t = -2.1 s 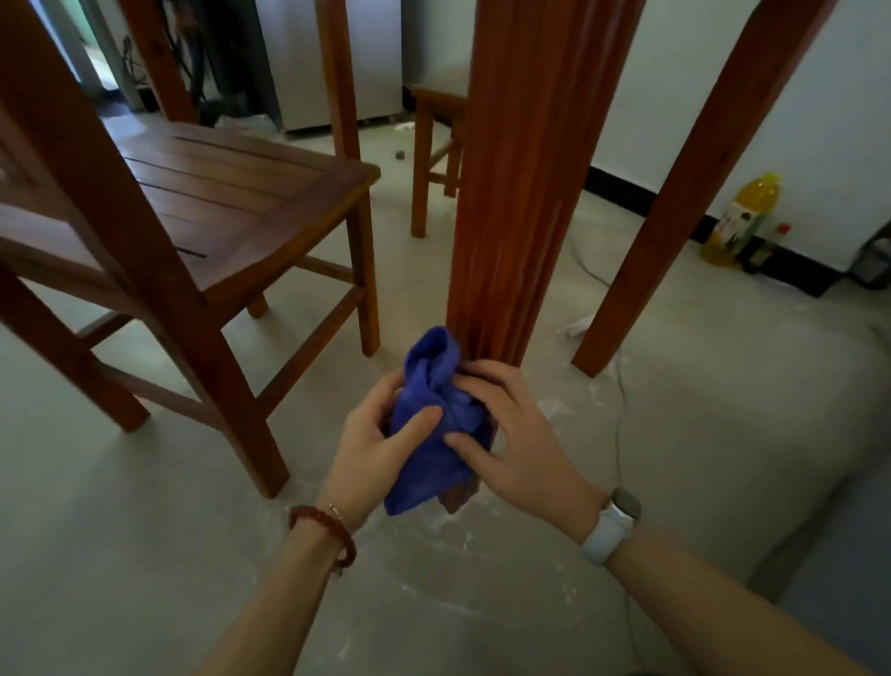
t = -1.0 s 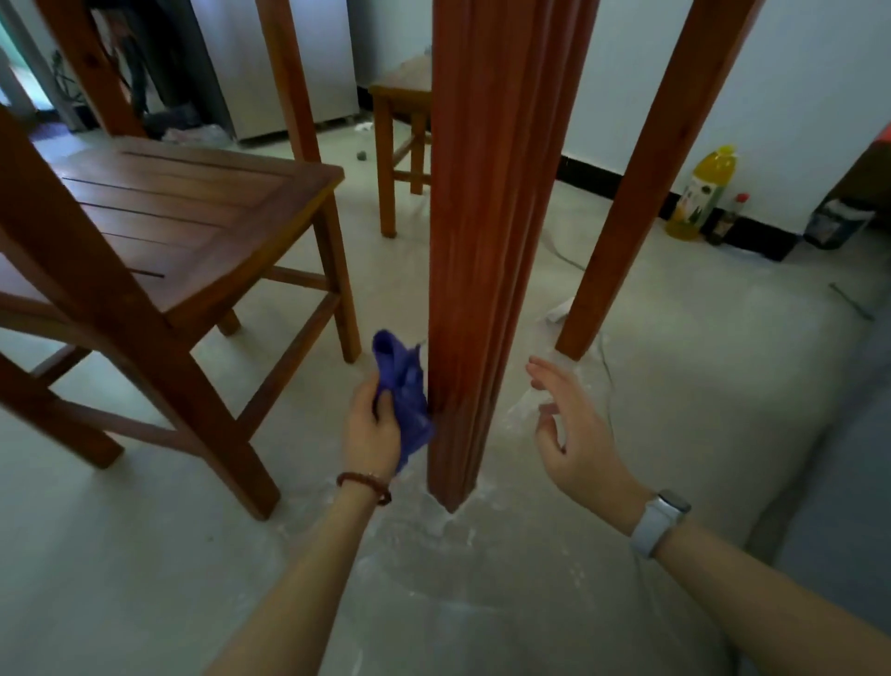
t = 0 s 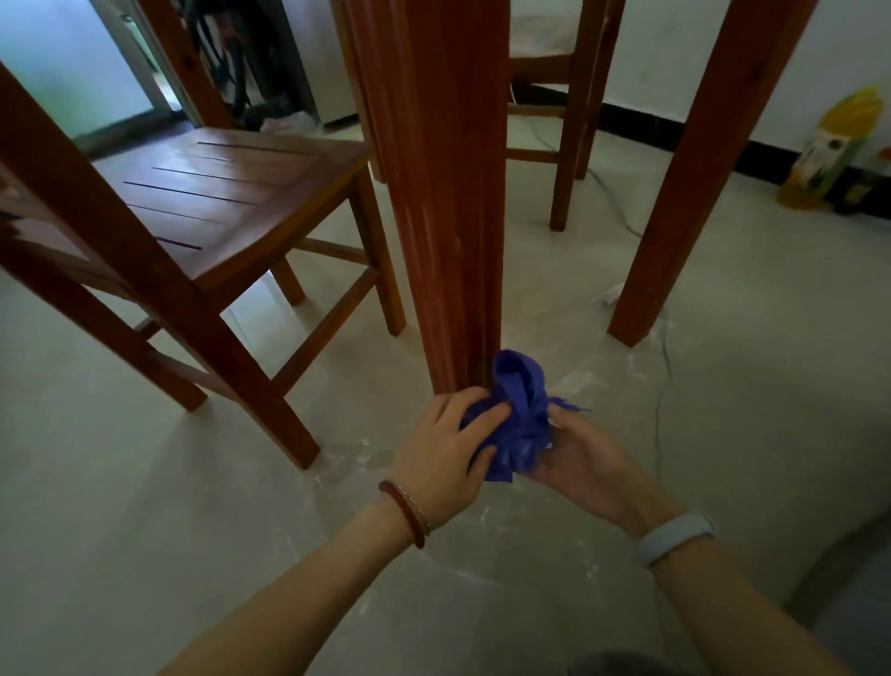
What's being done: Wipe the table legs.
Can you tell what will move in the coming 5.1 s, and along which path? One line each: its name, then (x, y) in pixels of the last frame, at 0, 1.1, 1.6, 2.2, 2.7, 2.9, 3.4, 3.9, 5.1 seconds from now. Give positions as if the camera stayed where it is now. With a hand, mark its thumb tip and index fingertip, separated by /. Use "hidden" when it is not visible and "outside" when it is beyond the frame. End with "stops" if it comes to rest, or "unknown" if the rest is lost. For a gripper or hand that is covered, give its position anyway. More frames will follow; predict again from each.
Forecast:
blue-purple cleaning cloth: (517, 415) (569, 237) (553, 301) (538, 418) (660, 311) hidden hidden hidden outside
left hand: (496, 442)/(506, 402) (471, 258)/(402, 206) (469, 267)/(406, 223) (469, 264)/(401, 236) (463, 298)/(411, 305) unknown
right hand: (532, 405)/(504, 398) (549, 243)/(561, 233) (542, 307)/(545, 306) (534, 416)/(547, 418) (650, 343)/(697, 307) unknown

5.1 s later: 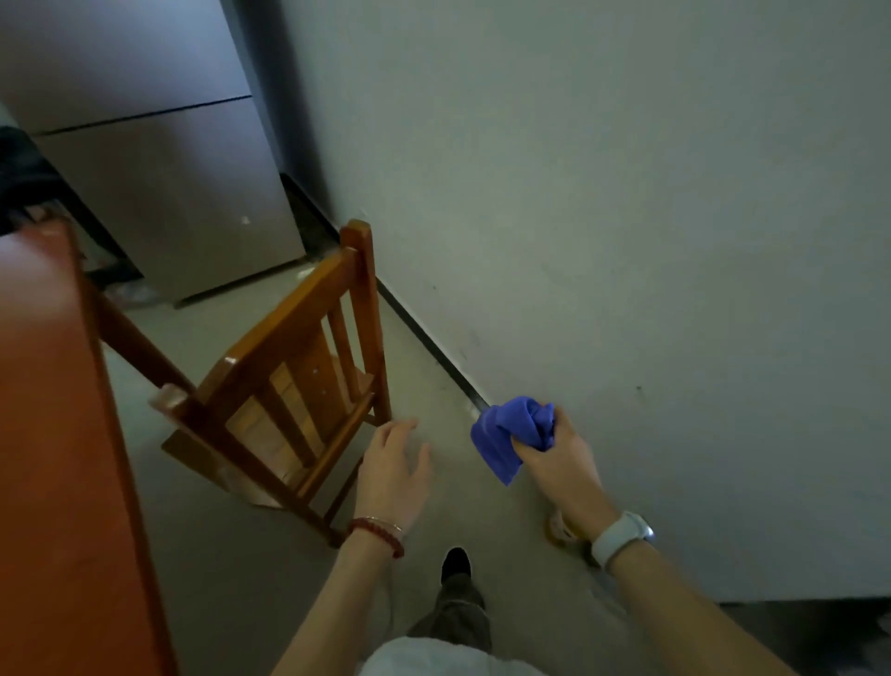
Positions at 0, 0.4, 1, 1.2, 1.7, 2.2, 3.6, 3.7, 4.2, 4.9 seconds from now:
blue-purple cleaning cloth: (511, 431) (465, 275) (392, 147) (336, 140) (231, 154) (172, 137) (138, 286) (137, 297) (104, 263) (203, 346)
left hand: (426, 444)/(415, 414) (427, 258)/(415, 241) (357, 139)/(344, 140) (307, 159)/(294, 165) (219, 175)/(206, 187) (175, 157)/(165, 169) (112, 311)/(99, 330) (113, 309)/(94, 330) (120, 311)/(107, 308) (142, 343)/(129, 348)
right hand: (513, 436)/(525, 430) (467, 279)/(477, 269) (386, 147)/(394, 143) (332, 140)/(339, 133) (229, 152)/(231, 150) (172, 136)/(169, 134) (145, 285)/(124, 285) (143, 299)/(123, 293) (108, 267)/(102, 251) (195, 347)/(193, 357)

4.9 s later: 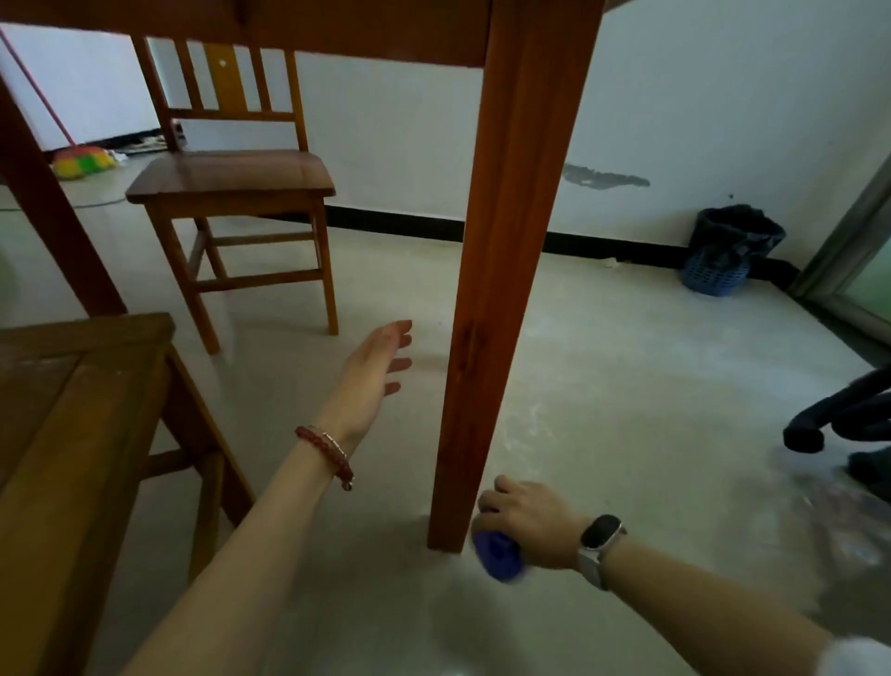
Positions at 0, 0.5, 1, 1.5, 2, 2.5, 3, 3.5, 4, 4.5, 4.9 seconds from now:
blue-purple cleaning cloth: (498, 553) (449, 472) (491, 463) (599, 341) (547, 265) (517, 365) (499, 488) (490, 518) (504, 555) (553, 306) (529, 424)
left hand: (389, 324)/(412, 316) (373, 426)/(371, 411) (486, 478)/(468, 426) (586, 367)/(563, 326) (504, 233)/(472, 191) (479, 295)/(457, 263) (458, 388)/(445, 372) (449, 420)/(439, 417) (456, 446)/(421, 433) (464, 377)/(429, 340) (474, 378)/(449, 341)
right hand: (499, 530)/(466, 509) (469, 492)/(441, 478) (510, 448)/(515, 414) (594, 344)/(607, 315) (551, 296)/(552, 258) (524, 388)/(519, 352) (504, 491)/(493, 468) (489, 499)/(485, 495) (498, 538)/(495, 530) (559, 307)/(563, 258) (529, 415)/(524, 387)

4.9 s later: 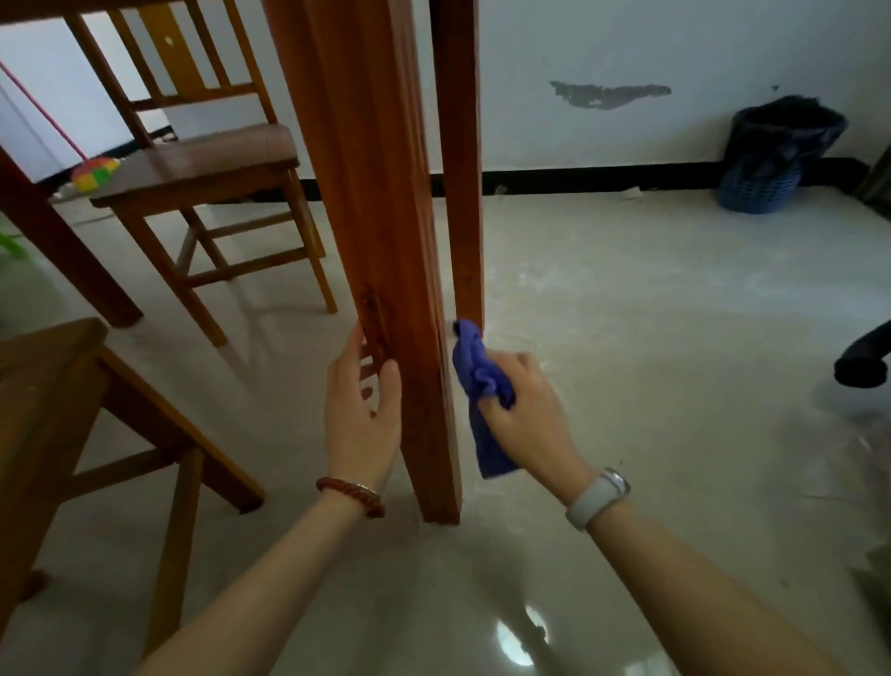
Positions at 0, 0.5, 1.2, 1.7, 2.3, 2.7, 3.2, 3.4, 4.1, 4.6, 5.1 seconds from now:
blue-purple cleaning cloth: (482, 393) (488, 425) (460, 354) (463, 383) (463, 401) (422, 437) (248, 317) (235, 165) (389, 373) (400, 439) (365, 393)
left hand: (393, 351)/(366, 312) (400, 348)/(370, 316) (388, 353)/(371, 319) (399, 356)/(375, 318) (396, 358)/(375, 319) (371, 393)/(356, 357) (236, 299)/(203, 281) (216, 156)/(187, 109) (372, 368)/(378, 348) (381, 423)/(395, 427) (349, 374)/(358, 358)
right hand: (479, 384)/(475, 352) (482, 413)/(472, 382) (462, 324)/(453, 321) (451, 368)/(446, 353) (462, 406)/(456, 377) (430, 440)/(442, 405) (404, 338)/(383, 302) (404, 292)/(372, 255) (412, 388)/(406, 319) (443, 425)/(415, 355) (428, 435)/(405, 370)

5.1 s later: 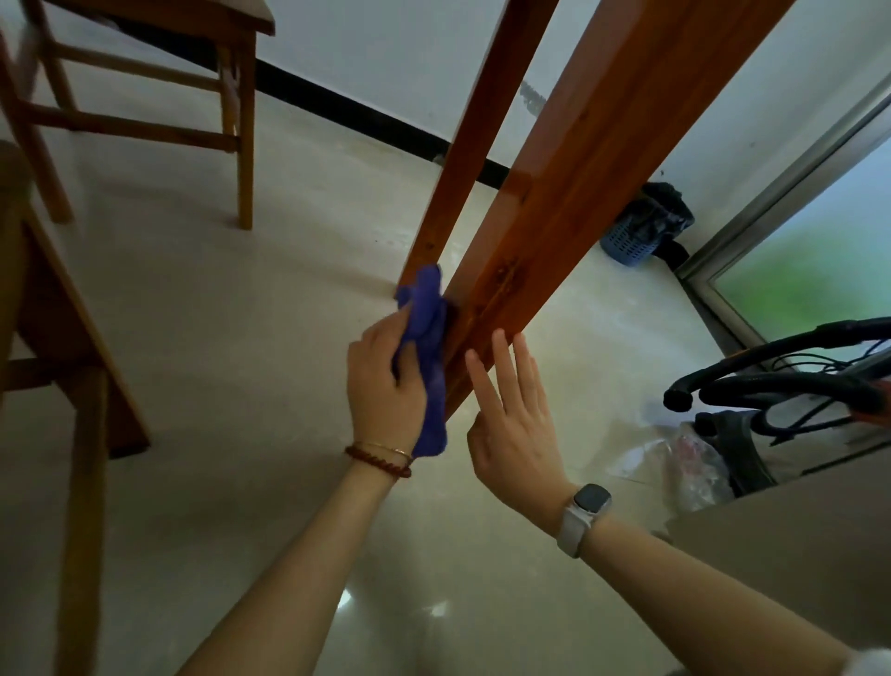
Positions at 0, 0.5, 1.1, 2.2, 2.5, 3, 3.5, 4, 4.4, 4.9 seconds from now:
blue-purple cleaning cloth: (425, 355) (435, 457) (473, 412) outside outside outside outside outside (875, 27) outside
left hand: (415, 332)/(418, 315) (421, 429)/(419, 418) (434, 412)/(403, 374) outside outside outside outside/(868, 41) (871, 30)/(834, 58) (828, 7)/(793, 31) outside
right hand: (476, 408)/(473, 342) (424, 472)/(435, 408) (471, 419)/(466, 383) outside outside outside outside outside (890, 20)/(860, 38) outside

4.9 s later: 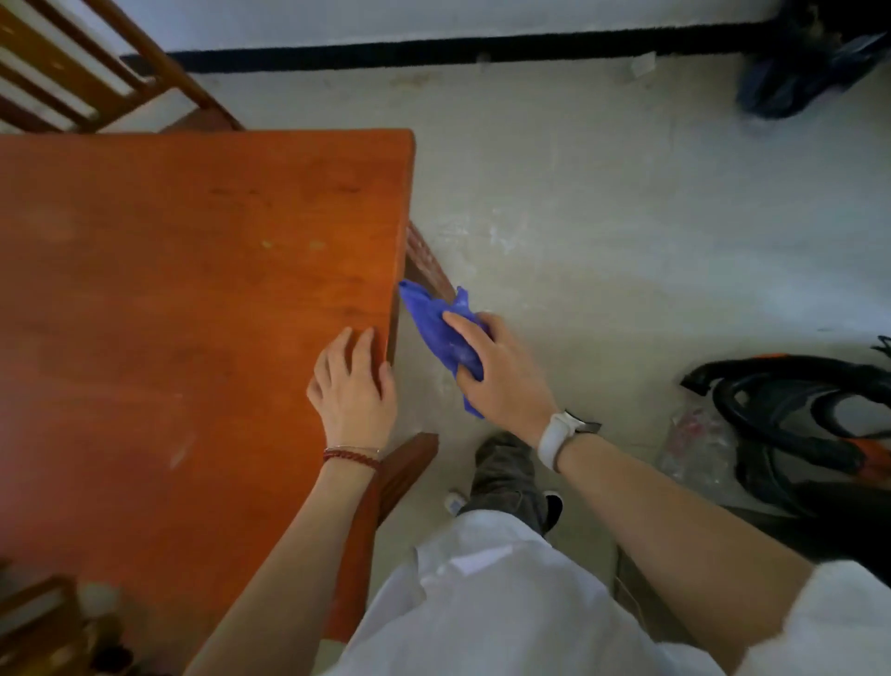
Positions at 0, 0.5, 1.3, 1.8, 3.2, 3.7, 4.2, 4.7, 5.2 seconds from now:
blue-purple cleaning cloth: (444, 334) (287, 555) (132, 491) (335, 570) (493, 258) (420, 253) (409, 246) (442, 255) (449, 291)
left hand: (385, 368)/(372, 340) (227, 493)/(215, 458) (62, 540)/(68, 511) (290, 530)/(309, 493) (460, 290)/(442, 282) (387, 268)/(377, 254) (398, 273)/(377, 256) (406, 288)/(390, 278) (412, 297)/(398, 288)
right hand: (460, 362)/(447, 309) (333, 594)/(298, 589) (171, 514)/(135, 494) (342, 611)/(328, 563) (497, 269)/(492, 239) (428, 270)/(421, 262) (429, 265)/(417, 249) (451, 264)/(442, 250) (456, 285)/(451, 285)

